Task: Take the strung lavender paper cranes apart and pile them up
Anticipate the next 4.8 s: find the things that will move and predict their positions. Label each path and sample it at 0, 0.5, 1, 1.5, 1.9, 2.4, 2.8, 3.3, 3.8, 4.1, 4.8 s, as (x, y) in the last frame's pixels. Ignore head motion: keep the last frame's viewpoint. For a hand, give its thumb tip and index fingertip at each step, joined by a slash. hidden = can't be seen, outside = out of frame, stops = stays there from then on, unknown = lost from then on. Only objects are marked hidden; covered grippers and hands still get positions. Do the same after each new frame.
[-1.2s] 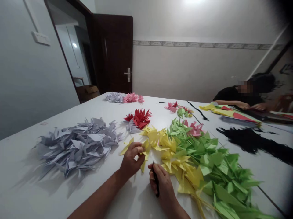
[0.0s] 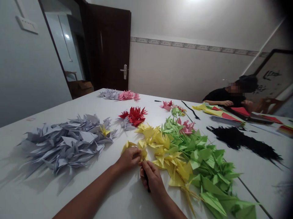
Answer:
black thread snips: (146, 178) (147, 179) (146, 179) (146, 179) (146, 181) (145, 172) (148, 174) (148, 175) (148, 172) stops
yellow paper crane: (142, 150) (143, 153) (143, 153) (143, 154) (143, 155) (152, 153) stops
left hand: (139, 156)/(142, 157) (139, 157)/(142, 159) (140, 157)/(142, 159) (140, 157)/(143, 159) (139, 157)/(142, 158) (137, 145)/(140, 142) (140, 146)/(145, 140) (141, 149)/(146, 142) (144, 147)/(145, 142) (145, 145)/(145, 139) (143, 146)/(145, 137)
right hand: (144, 160)/(140, 166) (143, 160)/(140, 166) (142, 161)/(140, 166) (143, 161)/(139, 167) (142, 160)/(139, 168) (146, 159)/(140, 166) (149, 159)/(141, 165) (149, 158)/(141, 165) (151, 157)/(141, 164) (154, 155)/(142, 163) (153, 155)/(141, 163)

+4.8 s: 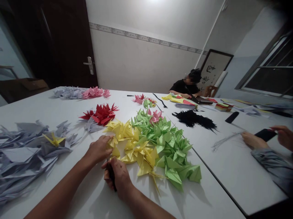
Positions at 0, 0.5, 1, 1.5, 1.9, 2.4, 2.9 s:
yellow paper crane: (97, 153) (97, 153) (97, 153) (97, 153) (97, 153) (103, 151) (108, 154)
left hand: (110, 148)/(113, 137) (112, 145)/(114, 142) (111, 141)/(113, 140) (111, 139)/(112, 138) (109, 135)/(110, 133) (102, 153)/(103, 151) (102, 159)/(102, 157)
right hand: (114, 155)/(104, 167) (114, 155)/(103, 167) (115, 155)/(103, 168) (113, 155)/(103, 169) (113, 157)/(102, 169) (115, 156)/(107, 164) (110, 158)/(112, 163)

